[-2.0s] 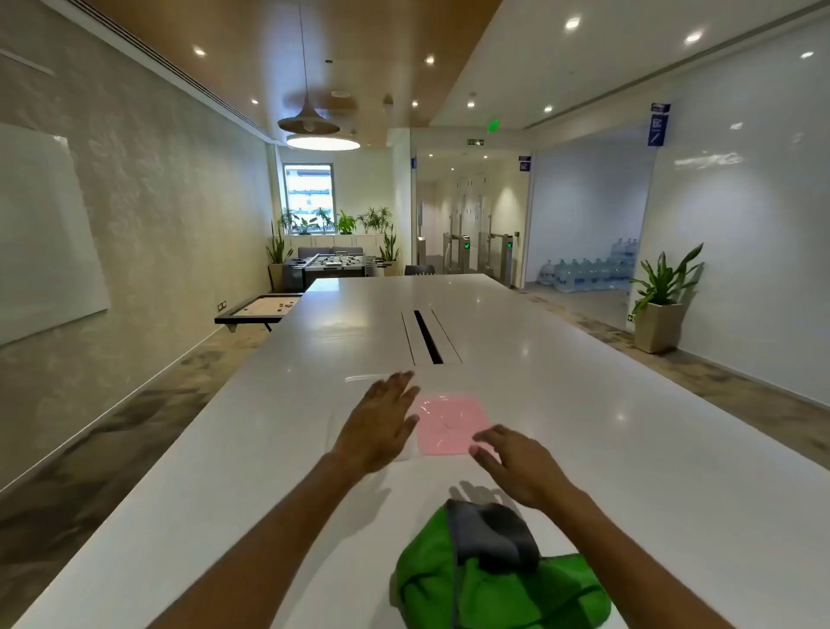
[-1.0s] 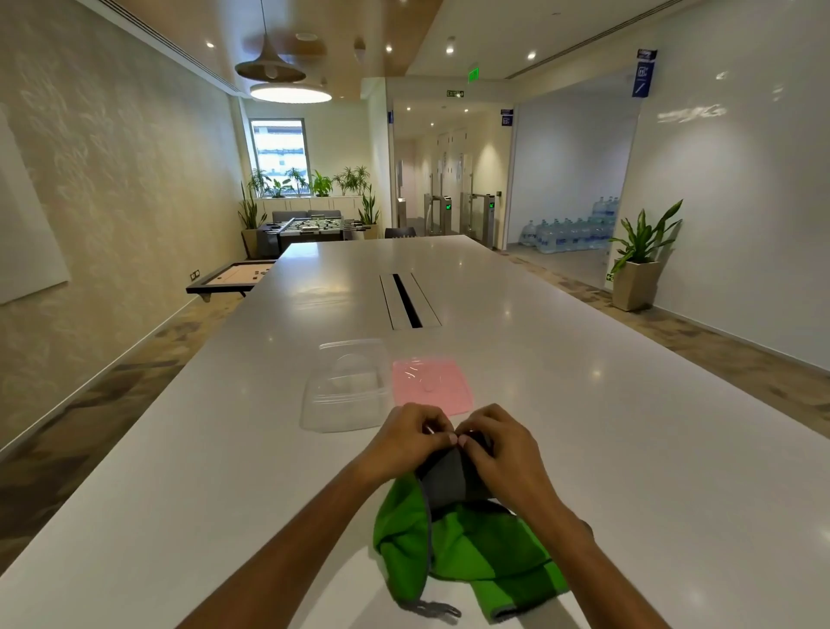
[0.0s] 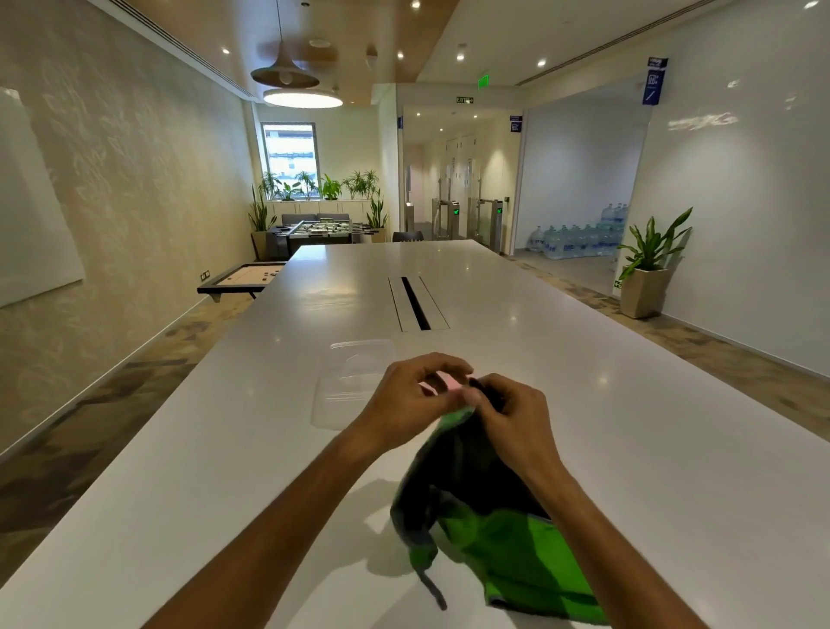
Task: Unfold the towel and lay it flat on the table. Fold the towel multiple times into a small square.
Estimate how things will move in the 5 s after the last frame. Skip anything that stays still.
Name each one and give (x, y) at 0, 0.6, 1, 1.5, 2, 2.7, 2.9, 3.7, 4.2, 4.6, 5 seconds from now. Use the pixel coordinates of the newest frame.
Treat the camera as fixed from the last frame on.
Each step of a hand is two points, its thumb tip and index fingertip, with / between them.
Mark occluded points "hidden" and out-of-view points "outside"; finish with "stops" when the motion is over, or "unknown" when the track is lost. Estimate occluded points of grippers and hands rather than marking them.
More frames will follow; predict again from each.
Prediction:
green and gray towel: (486, 506) (496, 509) (445, 497) (453, 499) (445, 512) (448, 522) (447, 525) (449, 531) (450, 531) (452, 535) (452, 544)
left hand: (479, 390)/(474, 372) (432, 372)/(445, 371) (398, 334)/(408, 329) (325, 354)/(335, 349) (336, 418)/(332, 410) (383, 525)/(358, 476) (385, 532)/(357, 483) (344, 447)/(354, 433) (331, 440)/(339, 437) (330, 453)/(335, 450) (329, 488)/(335, 483)
right hand: (469, 388)/(460, 390) (457, 405)/(461, 402) (540, 468)/(529, 471) (606, 423)/(599, 426) (526, 420)/(523, 408) (492, 502)/(511, 460) (493, 507)/(510, 465) (517, 439)/(506, 421) (520, 439)/(521, 434) (534, 452)/(530, 448) (544, 481)/(539, 473)

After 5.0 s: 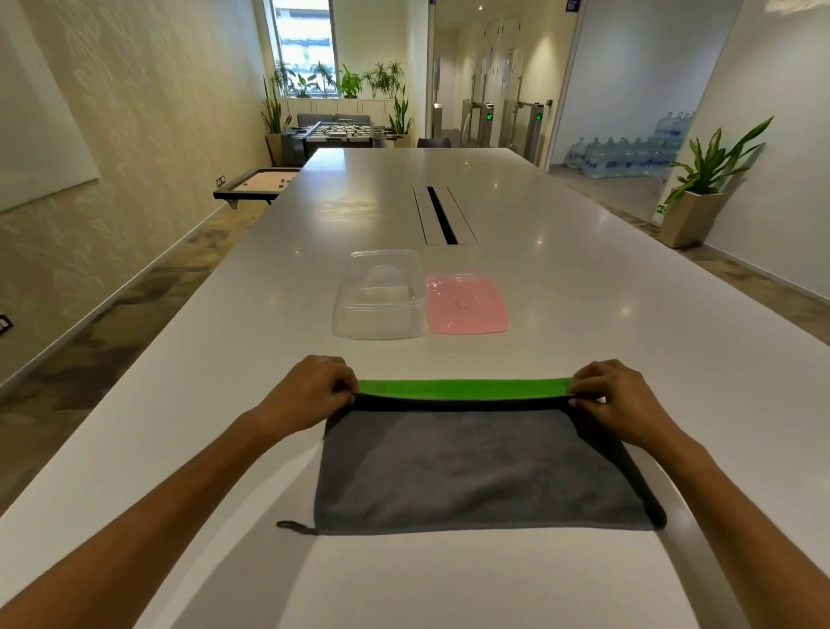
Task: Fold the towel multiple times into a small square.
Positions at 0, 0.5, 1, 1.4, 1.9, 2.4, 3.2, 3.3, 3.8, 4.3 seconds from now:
left hand: (352, 394)/(357, 390) (395, 389)/(399, 391) (419, 398)/(420, 374) (408, 397)/(393, 367) (402, 394)/(371, 365) (397, 394)/(357, 365) (388, 431)/(377, 396) (384, 467)/(379, 427) (342, 536)/(341, 518) (335, 494)/(341, 492)
right hand: (572, 403)/(568, 394) (527, 399)/(515, 384) (424, 405)/(424, 377) (445, 399)/(459, 367) (508, 393)/(523, 365) (542, 393)/(568, 367) (561, 423)/(584, 390) (568, 456)/(587, 415) (618, 540)/(604, 502) (613, 503)/(603, 497)

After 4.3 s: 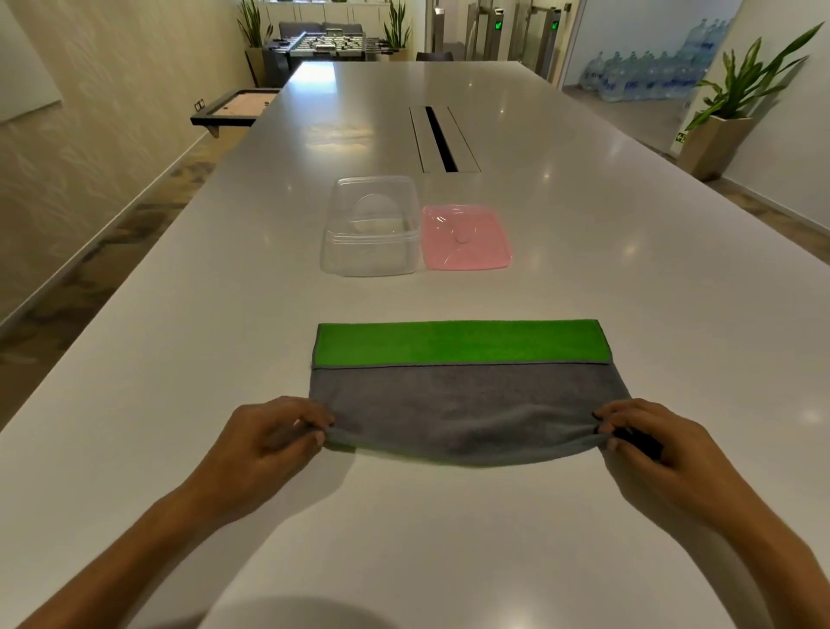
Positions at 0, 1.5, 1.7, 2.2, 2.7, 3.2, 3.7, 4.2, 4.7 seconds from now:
green and gray towel: (466, 389) (460, 360) (467, 359) (466, 360) (466, 360) (465, 359) (467, 359) (463, 359) (435, 358)
left hand: (321, 435)/(328, 433) (318, 340)/(324, 339) (367, 326)/(374, 323) (418, 352)/(410, 320) (389, 353)/(365, 314) (389, 351)/(363, 314) (383, 347)/(363, 314) (408, 340)/(388, 307) (415, 347)/(394, 313)
right hand: (611, 442)/(601, 436) (580, 329)/(591, 323) (515, 333)/(523, 318) (419, 356)/(428, 321) (478, 351)/(510, 312) (548, 345)/(588, 316) (576, 337)/(613, 343) (588, 344)/(593, 342) (511, 306)/(513, 292)

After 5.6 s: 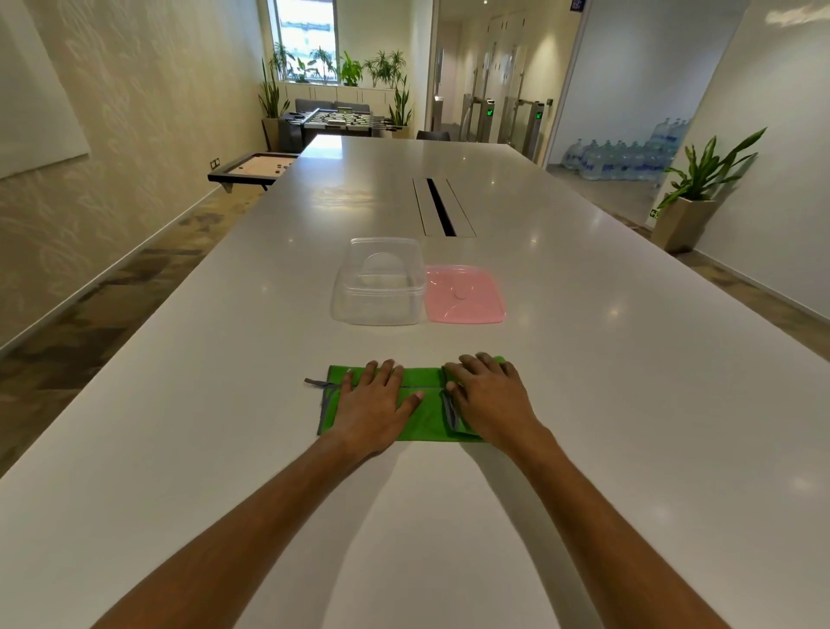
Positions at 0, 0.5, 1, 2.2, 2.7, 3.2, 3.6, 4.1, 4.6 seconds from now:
green and gray towel: (424, 402) (422, 402) (420, 402) (470, 403) (459, 402) (460, 405) (461, 402) (461, 402) (455, 405)
left hand: (418, 390)/(399, 361) (381, 378)/(350, 354) (370, 378)/(346, 372) (472, 351)/(469, 377) (477, 416)/(484, 380) (474, 417)/(482, 377) (459, 393)/(465, 360) (408, 399)/(430, 379) (409, 398)/(430, 388)
right hand: (452, 381)/(449, 366) (454, 385)/(455, 362) (455, 386)/(455, 362) (502, 374)/(487, 348) (458, 374)/(453, 356) (461, 371)/(458, 357) (489, 381)/(469, 364) (508, 425)/(473, 377) (485, 424)/(469, 393)

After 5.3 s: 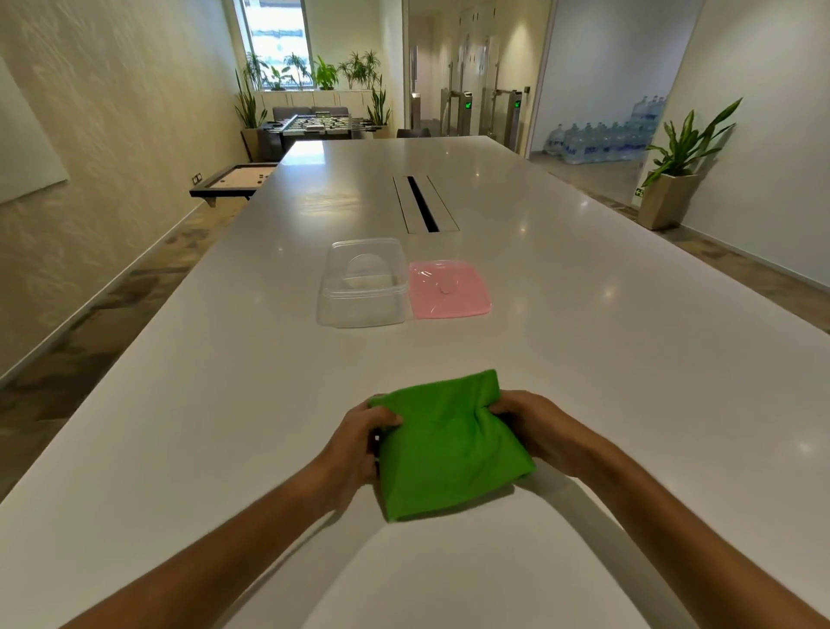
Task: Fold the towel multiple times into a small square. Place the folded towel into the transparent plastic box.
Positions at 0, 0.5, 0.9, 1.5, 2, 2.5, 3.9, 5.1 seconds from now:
green and gray towel: (447, 445) (440, 468) stops
transparent plastic box: (364, 283) (364, 283) (364, 283) (364, 283) (364, 283) (366, 281) (410, 322) (422, 356)
left hand: (403, 425)/(415, 410) (412, 424)/(386, 379) (441, 444)/(444, 401) (419, 395)/(418, 368) (329, 280)/(315, 280) (338, 279)/(318, 288) (335, 272)/(365, 287) (318, 320)/(327, 326)
right hand: (488, 409)/(466, 416) (502, 416)/(500, 410) (443, 428)/(435, 398) (434, 387)/(438, 364) (410, 261)/(415, 255) (390, 228)/(395, 236) (480, 284)/(478, 291) (522, 349)/(515, 362)

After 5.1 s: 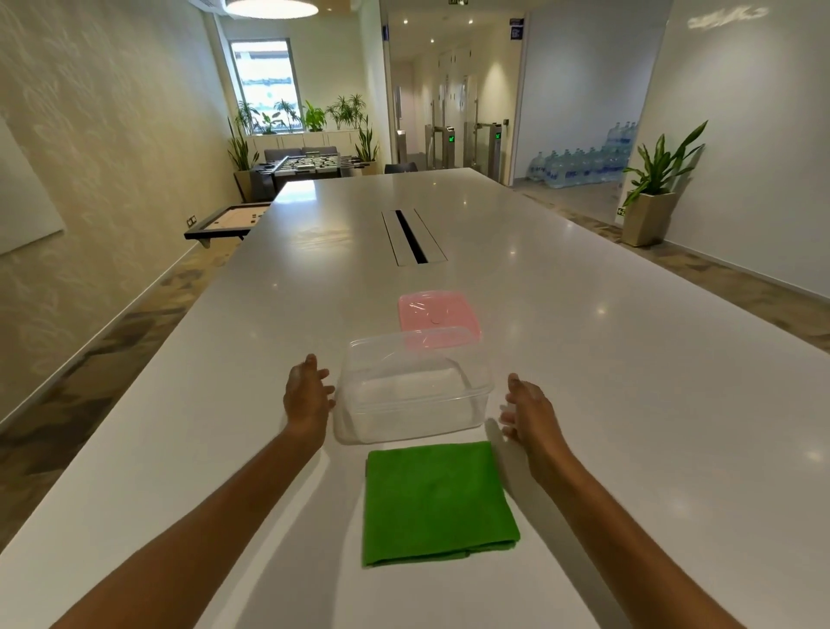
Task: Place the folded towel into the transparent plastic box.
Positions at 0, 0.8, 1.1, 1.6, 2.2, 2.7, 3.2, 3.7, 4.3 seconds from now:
green and gray towel: (436, 501) (431, 496) (430, 495) (420, 408) (410, 356) (413, 379) (416, 388) (413, 394) (409, 395)
left hand: (311, 359)/(321, 364) (405, 482)/(378, 492) (402, 506)/(387, 472) (385, 416)/(379, 372) (383, 357)/(379, 345) (386, 374)/(377, 356) (388, 365)/(389, 356) (389, 377)/(390, 378) (377, 292)/(383, 294)
right hand: (512, 376)/(507, 389) (464, 478)/(487, 466) (468, 488)/(470, 459) (467, 404)/(459, 379) (442, 344)/(440, 338) (433, 356)/(438, 361) (428, 361)/(433, 354) (417, 380)/(417, 374) (468, 304)/(446, 303)

